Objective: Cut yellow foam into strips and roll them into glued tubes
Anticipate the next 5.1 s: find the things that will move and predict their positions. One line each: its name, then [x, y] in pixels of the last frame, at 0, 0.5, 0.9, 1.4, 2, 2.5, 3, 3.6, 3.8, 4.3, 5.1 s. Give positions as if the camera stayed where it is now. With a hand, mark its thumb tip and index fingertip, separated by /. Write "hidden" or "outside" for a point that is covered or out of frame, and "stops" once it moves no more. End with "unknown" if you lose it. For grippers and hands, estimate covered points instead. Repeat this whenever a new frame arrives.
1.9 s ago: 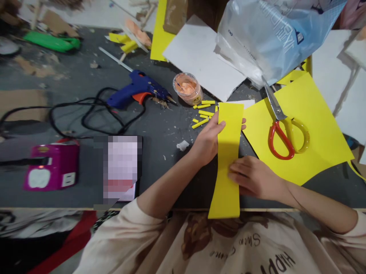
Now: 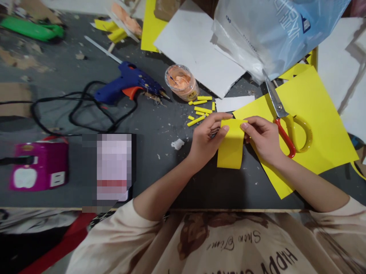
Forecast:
yellow foam strip: [230, 145] [231, 144] [232, 145] [232, 145] [227, 141] [233, 133] [229, 127] [232, 121] [231, 118] [232, 109] [233, 99]
left hand: [233, 125]/[231, 119] [233, 126]/[232, 121] [233, 125]/[232, 118] [231, 126]/[234, 122] [225, 122]/[227, 115] [241, 132]/[236, 126] [233, 127]/[228, 128] [236, 130]/[233, 128] [236, 128]/[232, 125] [236, 130]/[233, 128] [238, 130]/[233, 131]
right hand: [240, 123]/[241, 128] [240, 123]/[241, 127] [240, 124]/[242, 127] [241, 123]/[243, 130] [232, 132]/[241, 134] [241, 127]/[247, 134] [231, 135]/[241, 139] [235, 130]/[244, 136] [232, 133]/[245, 139] [232, 133]/[245, 138] [230, 137]/[245, 141]

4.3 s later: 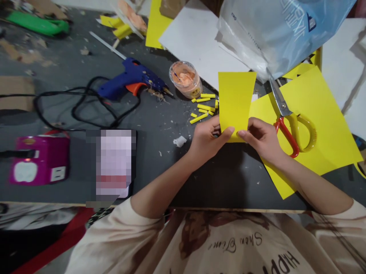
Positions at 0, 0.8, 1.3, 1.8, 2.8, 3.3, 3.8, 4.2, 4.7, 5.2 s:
yellow foam strip: [236, 107] [237, 97] [241, 91] [238, 97] [211, 66] [189, 53] [231, 83] [235, 86] [235, 85] [239, 86]
thin blue paintbrush: hidden hidden hidden hidden [253, 125] [255, 137] [256, 113] [256, 115] [256, 112] [257, 118]
left hand: [239, 128]/[236, 126] [242, 128]/[236, 129] [246, 131]/[239, 135] [240, 129]/[241, 132] [228, 117]/[226, 120] [214, 114]/[212, 122] [226, 122]/[226, 125] [228, 123]/[228, 126] [229, 124]/[229, 125] [230, 125]/[229, 128]
right hand: [235, 131]/[248, 137] [234, 135]/[247, 139] [241, 131]/[245, 136] [248, 123]/[247, 135] [255, 135]/[258, 133] [251, 122]/[251, 128] [253, 117]/[255, 129] [259, 116]/[252, 133] [256, 115]/[248, 120] [266, 114]/[260, 138]

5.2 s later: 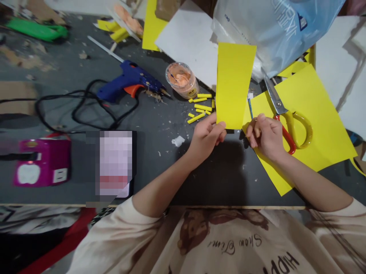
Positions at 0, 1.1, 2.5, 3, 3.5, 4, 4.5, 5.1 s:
yellow foam strip: [234, 86] [264, 96] [236, 127] [235, 130] [236, 127] [241, 116] [239, 115] [234, 115]
left hand: [226, 125]/[225, 127] [229, 128]/[237, 113] [234, 130]/[237, 124] [237, 134]/[238, 136] [229, 126]/[236, 126] [231, 126]/[232, 116] [233, 127]/[227, 95] [230, 128]/[236, 114]
right hand: [260, 113]/[256, 136] [245, 120]/[250, 123] [242, 131]/[236, 125] [238, 135]/[232, 136] [243, 130]/[238, 128] [241, 126]/[245, 115] [242, 121]/[247, 121] [279, 128]/[294, 103]

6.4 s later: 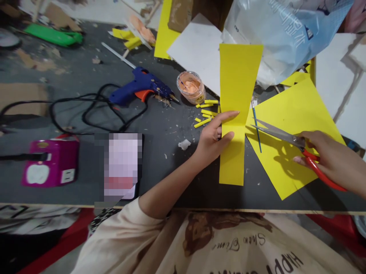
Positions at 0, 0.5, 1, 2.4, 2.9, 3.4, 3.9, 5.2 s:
yellow foam strip: [236, 116] [243, 120] [244, 122] [247, 130] [243, 137] [244, 151] [245, 150] [234, 155]
scissors with red and yellow handles: [300, 145] [287, 145] [287, 145] [288, 149] [298, 146] [307, 134] [299, 132] [300, 133]
left hand: [238, 132]/[238, 113] [241, 138]/[244, 117] [240, 139]/[245, 119] [243, 146]/[255, 128] [239, 144]/[253, 129] [246, 153]/[244, 158] [243, 149]/[246, 152] [238, 129]/[237, 129]
right hand: [292, 157]/[295, 142] [280, 158]/[280, 141] [280, 158]/[278, 144] [283, 162]/[278, 146] [296, 154]/[293, 143] [303, 146]/[309, 130] [297, 137]/[296, 142] [239, 132]/[242, 130]

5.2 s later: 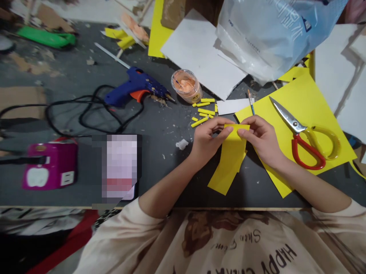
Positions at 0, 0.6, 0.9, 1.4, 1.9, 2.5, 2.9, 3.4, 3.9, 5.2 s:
left hand: [235, 127]/[234, 127] [235, 129]/[233, 128] [232, 130]/[229, 131] [223, 126]/[223, 126] [225, 128]/[224, 128] [227, 127]/[224, 127] [231, 128]/[226, 128] [238, 134]/[238, 133] [237, 135]/[234, 138] [239, 132]/[235, 128]
right hand: [236, 130]/[240, 128] [238, 131]/[240, 130] [238, 132]/[238, 129] [246, 123]/[244, 125] [252, 117]/[257, 131] [248, 121]/[251, 124] [252, 118]/[255, 135] [239, 131]/[239, 133] [240, 134]/[238, 136] [238, 131]/[238, 134]

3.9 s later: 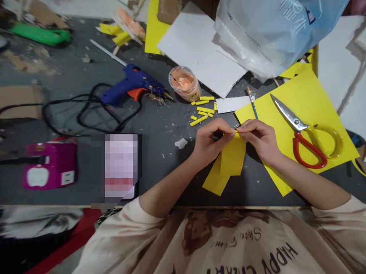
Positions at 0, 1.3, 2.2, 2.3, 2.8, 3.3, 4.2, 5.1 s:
left hand: [237, 134]/[234, 137] [239, 131]/[235, 127] [238, 133]/[235, 132] [237, 133]/[235, 132] [235, 125]/[234, 127] [239, 131]/[237, 127] [242, 132]/[241, 133] [234, 137]/[239, 135]
right hand: [240, 133]/[237, 135] [238, 130]/[238, 133] [241, 132]/[237, 133] [242, 132]/[238, 134] [246, 127]/[244, 128] [243, 130]/[241, 132] [245, 134]/[240, 138] [237, 130]/[240, 139]

